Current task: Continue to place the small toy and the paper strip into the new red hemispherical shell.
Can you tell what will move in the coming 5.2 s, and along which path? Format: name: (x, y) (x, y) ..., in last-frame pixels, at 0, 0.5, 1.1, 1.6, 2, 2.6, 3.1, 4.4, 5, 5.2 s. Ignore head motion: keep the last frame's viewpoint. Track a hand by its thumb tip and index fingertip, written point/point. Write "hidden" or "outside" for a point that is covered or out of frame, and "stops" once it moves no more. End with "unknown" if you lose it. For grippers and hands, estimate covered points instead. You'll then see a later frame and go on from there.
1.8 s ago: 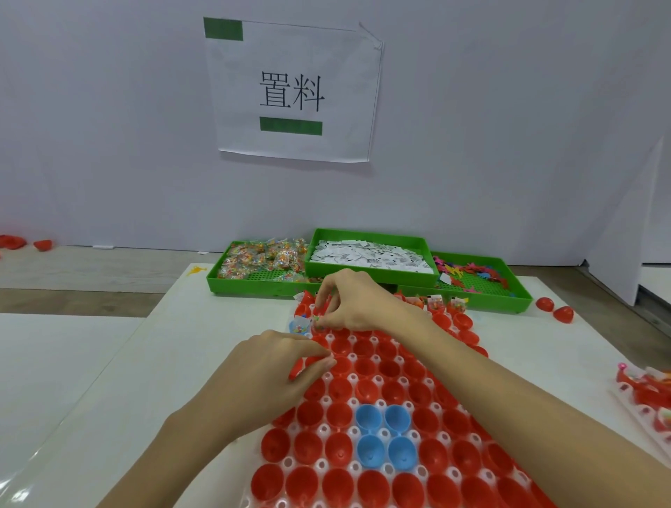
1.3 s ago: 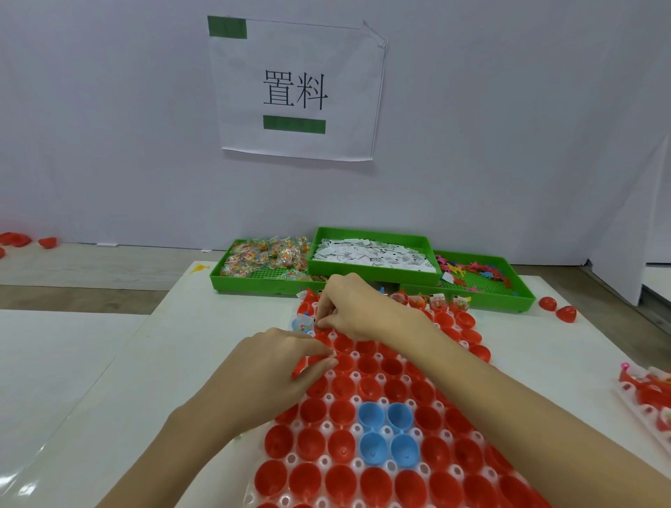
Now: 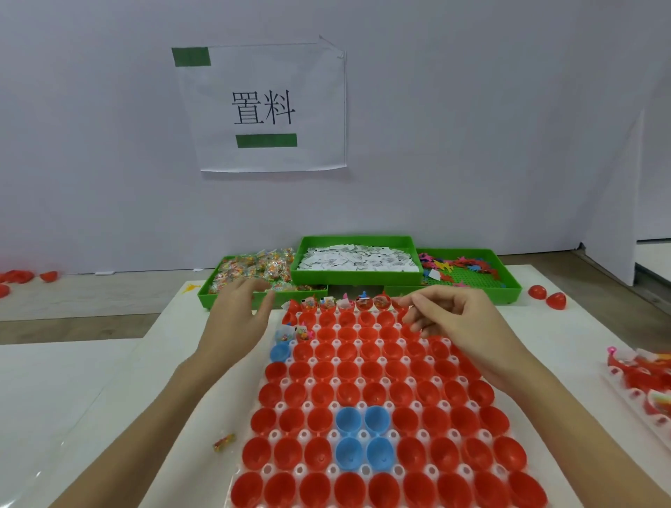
small clear-wrapped toy packet: hidden hidden (277, 301) (287, 319) (281, 320) (280, 322) (283, 324) (337, 345) (328, 352) (324, 351)
white paper strip: hidden hidden hidden hidden hidden hidden (410, 263) (342, 339) (330, 349) (325, 348)
left hand: (272, 292)/(270, 287) (281, 284)/(282, 285) (273, 283)/(283, 276) (278, 314)/(292, 305) (269, 319)/(283, 310) (272, 320)/(288, 314) (273, 322)/(288, 315) (337, 353)/(334, 312) (334, 359)/(322, 349) (331, 357)/(319, 349)
right hand: (416, 299)/(401, 302) (427, 298)/(412, 300) (429, 296)/(414, 300) (421, 265)/(411, 261) (403, 269)/(411, 267) (403, 272)/(416, 265) (406, 261)/(410, 265) (345, 345)/(343, 346) (413, 307)/(392, 303) (447, 268)/(438, 271)

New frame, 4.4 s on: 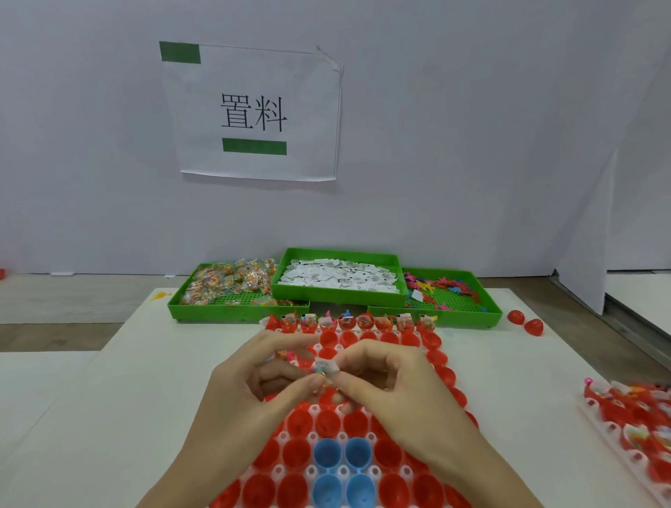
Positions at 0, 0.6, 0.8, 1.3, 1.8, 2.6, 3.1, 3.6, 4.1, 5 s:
small clear-wrapped toy packet: (321, 373) (311, 381) (306, 380) (299, 375) (304, 381) (327, 395) (302, 347) (297, 354) (300, 355) (303, 353)
white paper strip: (327, 367) (313, 378) (308, 376) (301, 373) (306, 377) (335, 389) (304, 342) hidden hidden hidden
small pink plastic toy: hidden hidden hidden hidden (348, 312) hidden hidden (294, 351) stops
left hand: (320, 382)/(319, 336) (317, 389)/(305, 377) (314, 386)/(301, 377) (309, 380)/(294, 371) (315, 393)/(302, 371) (332, 403)/(323, 385) (316, 403)/(315, 373) (319, 408)/(312, 387) (318, 408)/(315, 376) (249, 329)/(257, 326)
right hand: (330, 373)/(328, 374) (400, 331)/(379, 327) (433, 290)/(424, 292) (436, 307)/(445, 306) (351, 322)/(347, 312) (332, 396)/(327, 387) (303, 345)/(306, 343) (303, 353)/(303, 347) (304, 356)/(308, 347) (403, 321)/(387, 332)

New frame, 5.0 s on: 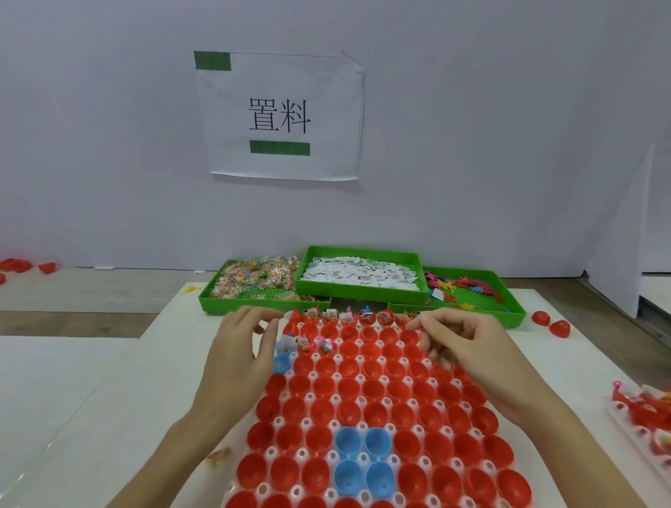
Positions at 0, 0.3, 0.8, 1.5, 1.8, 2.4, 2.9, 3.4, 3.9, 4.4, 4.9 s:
small clear-wrapped toy packet: hidden hidden hidden (304, 329) (302, 338) (301, 337) (300, 340) (296, 334) (319, 350) (341, 374) (338, 374)
white paper strip: hidden hidden hidden hidden hidden hidden (387, 279) (403, 276) (344, 340) (342, 371) (338, 365)
left hand: (274, 321)/(281, 318) (270, 280)/(270, 280) (286, 290)/(287, 293) (305, 327)/(314, 318) (302, 347)/(310, 323) (298, 347)/(308, 326) (299, 348)/(308, 329) (296, 344)/(300, 320) (317, 358)/(320, 339) (341, 383)/(334, 371) (337, 380)/(338, 354)
right hand: (423, 316)/(406, 327) (429, 314)/(414, 321) (437, 312)/(421, 318) (439, 310)/(424, 313) (418, 282)/(403, 273) (404, 285)/(408, 285) (391, 286)/(398, 283) (401, 267)/(401, 270) (345, 333)/(349, 330) (345, 370)/(344, 364) (348, 364)/(341, 354)

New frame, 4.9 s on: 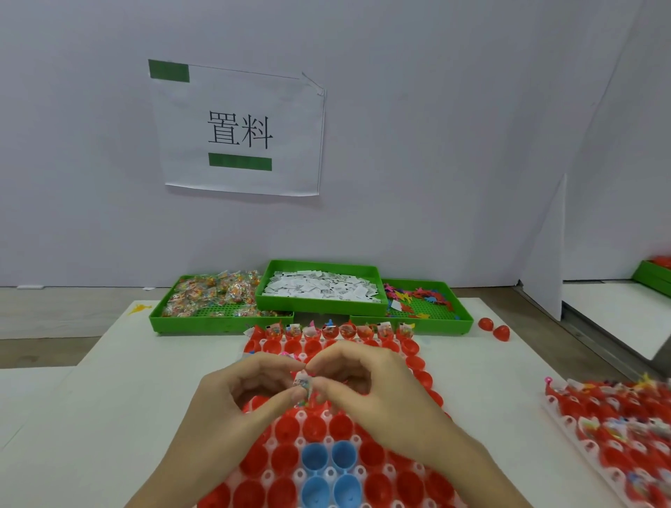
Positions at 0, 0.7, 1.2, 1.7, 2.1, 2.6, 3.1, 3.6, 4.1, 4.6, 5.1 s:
small clear-wrapped toy packet: (304, 391) (288, 379) (288, 378) (286, 379) (308, 395) (318, 404) (316, 353) (308, 363) (308, 363) (313, 362) (313, 362)
white paper strip: (304, 381) (288, 374) (287, 373) (286, 373) (309, 390) (320, 396) (316, 350) hidden hidden hidden hidden
small pink plastic toy: hidden hidden (394, 304) (392, 310) (308, 378) (318, 388) hidden hidden hidden hidden hidden
left hand: (303, 397)/(305, 370) (288, 380)/(288, 368) (287, 381)/(289, 370) (289, 380)/(289, 368) (309, 397)/(301, 380) (312, 398)/(312, 387) (299, 410)/(321, 383) (308, 425)/(322, 385) (308, 426)/(322, 385) (297, 407)/(324, 383) (236, 317)/(244, 315)
right hand: (314, 379)/(307, 370) (385, 315)/(387, 309) (393, 303)/(405, 316) (392, 303)/(384, 297) (317, 374)/(307, 372) (316, 403)/(314, 390) (316, 352)/(319, 346) (308, 367)/(309, 361) (312, 359)/(309, 358) (364, 327)/(354, 338) (377, 328)/(363, 339)

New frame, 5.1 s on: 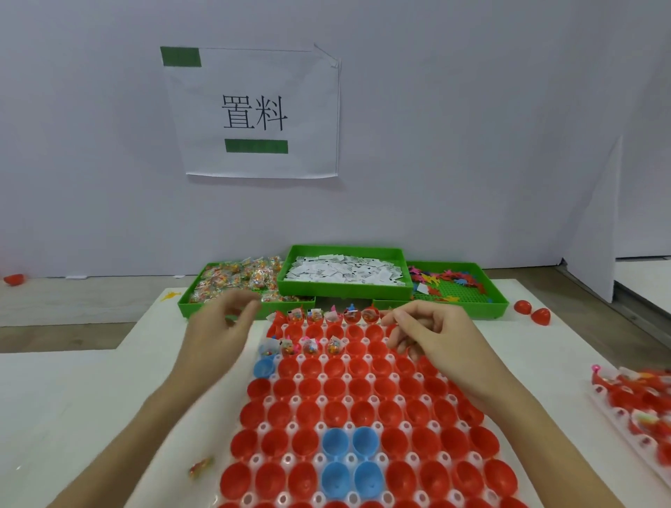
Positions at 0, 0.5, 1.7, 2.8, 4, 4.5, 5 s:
small clear-wrapped toy packet: hidden hidden (300, 353) (296, 352) (315, 365) (325, 380) (311, 368)
white paper strip: hidden hidden hidden (378, 279) (336, 354) (323, 372) (310, 372)
left hand: (255, 303)/(264, 301) (267, 298)/(266, 296) (294, 355)/(299, 343) (291, 353)/(297, 340) (311, 366)/(311, 351) (325, 379)/(324, 362) (309, 367)/(307, 361)
right hand: (399, 313)/(384, 324) (404, 313)/(390, 324) (391, 267)/(385, 265) (378, 281)/(381, 273) (348, 348)/(337, 347) (328, 365)/(321, 355) (433, 280)/(423, 282)

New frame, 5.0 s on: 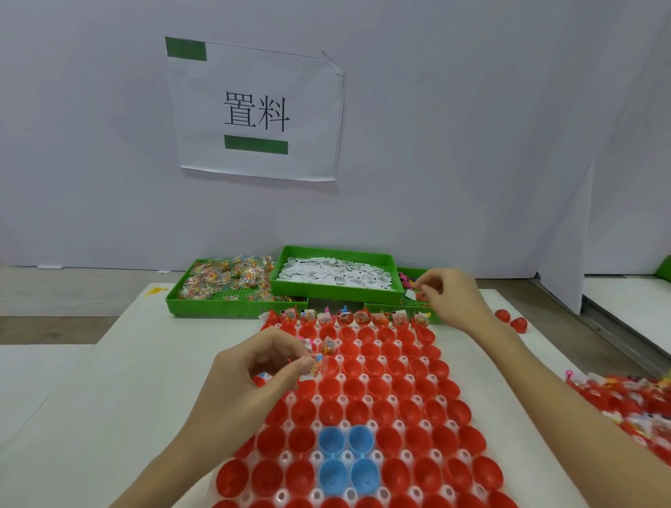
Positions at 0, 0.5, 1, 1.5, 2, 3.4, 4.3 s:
small clear-wrapped toy packet: (313, 366) (314, 363) (314, 366) (332, 377) (337, 379) (350, 347) (351, 347)
white paper strip: (312, 370) (312, 368) (310, 374) (333, 381) (345, 372) hidden (350, 345)
small yellow plastic toy: hidden hidden (423, 275) (331, 363) hidden hidden hidden
left hand: (311, 364)/(309, 359) (308, 363)/(305, 357) (311, 362)/(309, 358) (326, 377)/(325, 366) (333, 374)/(340, 358) (351, 403)/(364, 374) (350, 406)/(364, 373)
right hand: (423, 286)/(414, 287) (432, 305)/(439, 305) (417, 277)/(420, 270) (333, 367)/(330, 362) (342, 384)/(341, 370) (347, 341)/(348, 340) (346, 322)/(349, 325)

